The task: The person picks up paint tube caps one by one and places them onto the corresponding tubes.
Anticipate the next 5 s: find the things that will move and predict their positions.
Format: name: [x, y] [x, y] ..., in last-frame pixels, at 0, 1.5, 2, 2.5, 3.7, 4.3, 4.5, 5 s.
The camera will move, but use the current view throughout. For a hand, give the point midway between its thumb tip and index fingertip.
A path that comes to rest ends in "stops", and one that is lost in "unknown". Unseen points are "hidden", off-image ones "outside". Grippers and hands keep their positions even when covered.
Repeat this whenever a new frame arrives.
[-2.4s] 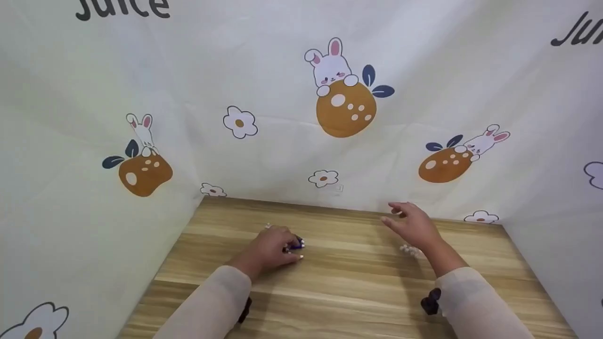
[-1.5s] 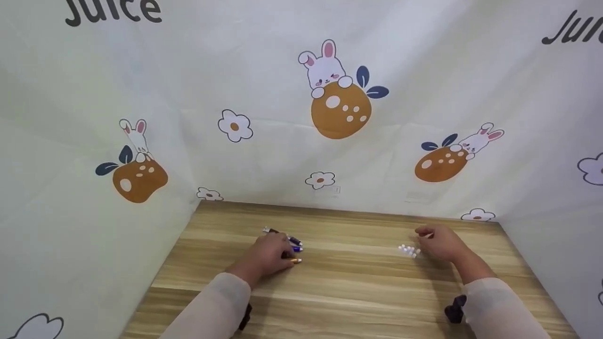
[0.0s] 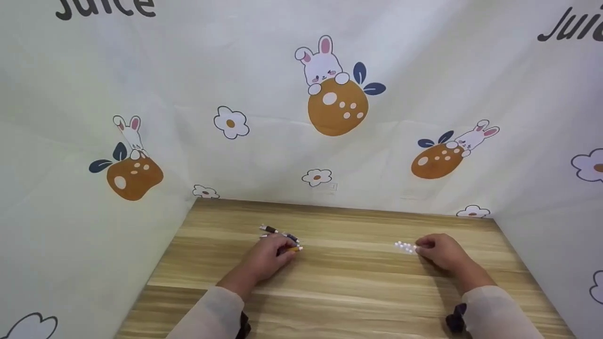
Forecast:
yellow ochre paint tube: [292, 250] [315, 224] [320, 222] [320, 222] [335, 232] stops
small white cap: [416, 248] [386, 214] [373, 211] [364, 220] [348, 232] stops
left hand: [293, 254] [316, 226] [321, 224] [320, 225] [333, 237] stops
right hand: [413, 250] [380, 216] [366, 214] [358, 222] [344, 236] stops

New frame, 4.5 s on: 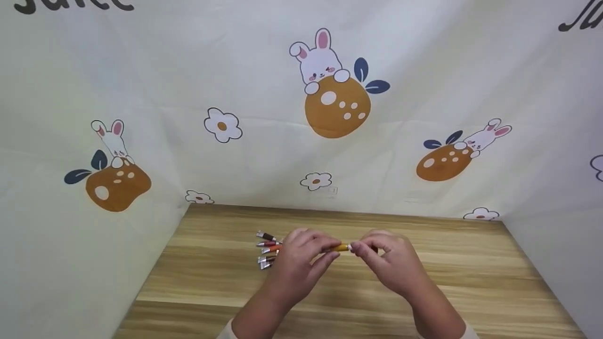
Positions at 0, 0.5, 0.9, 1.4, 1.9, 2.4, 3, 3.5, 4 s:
right hand: [349, 252] [346, 250] [346, 252] [347, 248] [346, 251] [346, 254] [347, 251] [347, 251] [362, 235]

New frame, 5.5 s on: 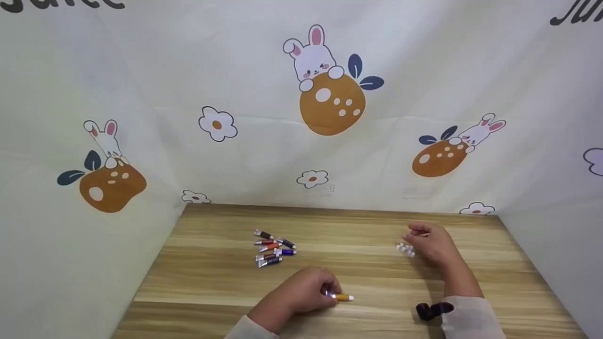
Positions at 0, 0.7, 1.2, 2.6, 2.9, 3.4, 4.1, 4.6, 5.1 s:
small white cap: hidden hidden [412, 247] [413, 248] [412, 248] [415, 237] [413, 232] [412, 231] [408, 231]
left hand: [333, 304] [332, 305] [332, 304] [310, 268] [297, 260] [279, 261] [270, 262] stops
right hand: [402, 234] [401, 250] [403, 251] [410, 252] [410, 252] [411, 243] [408, 236] [407, 235] [403, 235]

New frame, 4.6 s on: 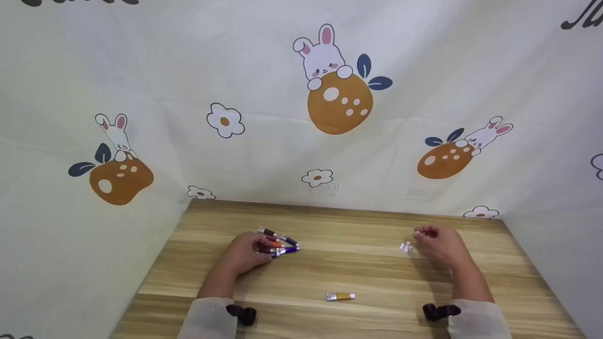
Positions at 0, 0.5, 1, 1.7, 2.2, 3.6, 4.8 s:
reddish-brown paint tube: [266, 250] [270, 249] [273, 249] [273, 249] [277, 240] [317, 244] [334, 257]
small white cap: [416, 233] [412, 232] [410, 229] [406, 222] [404, 220] [384, 233] [357, 255]
left hand: [268, 257] [271, 255] [275, 255] [276, 254] [281, 244] [322, 248] [339, 264]
right hand: [411, 237] [406, 236] [404, 231] [401, 226] [398, 223] [378, 237] [351, 260]

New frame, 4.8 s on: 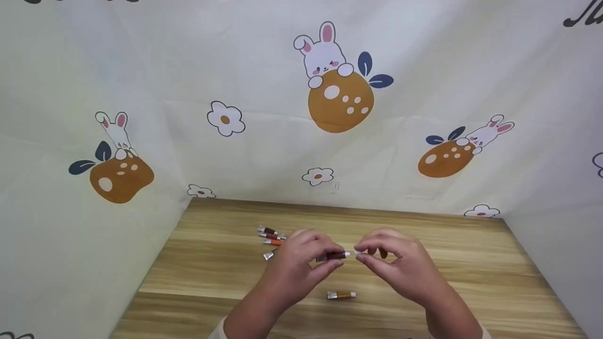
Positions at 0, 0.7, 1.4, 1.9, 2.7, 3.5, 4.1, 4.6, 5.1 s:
reddish-brown paint tube: [334, 255] [335, 257] [335, 256] [335, 256] [335, 254] [337, 257] [341, 251] [342, 267] [341, 280]
small white cap: [358, 253] [351, 256] [350, 254] [350, 255] [349, 252] [351, 255] [355, 248] [354, 264] [352, 280]
left hand: [340, 262] [342, 263] [341, 262] [342, 261] [341, 260] [343, 262] [339, 258] [340, 273] [339, 287]
right hand: [352, 258] [345, 262] [346, 256] [345, 260] [347, 262] [346, 261] [355, 249] [393, 218] [402, 222]

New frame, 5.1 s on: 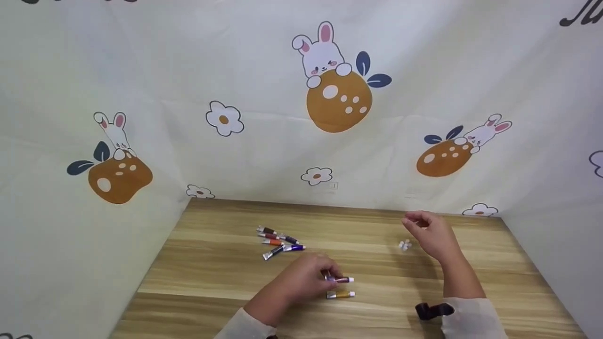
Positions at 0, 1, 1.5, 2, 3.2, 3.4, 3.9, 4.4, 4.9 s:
small white cap: hidden hidden hidden [411, 242] [410, 243] [409, 242] [413, 236] [413, 228] [412, 227]
left hand: [338, 286] [336, 294] [336, 296] [336, 295] [326, 278] [315, 263] [290, 249] [281, 253] [276, 256]
right hand: [400, 221] [399, 240] [399, 246] [401, 247] [406, 248] [408, 247] [409, 240] [407, 233] [406, 232]

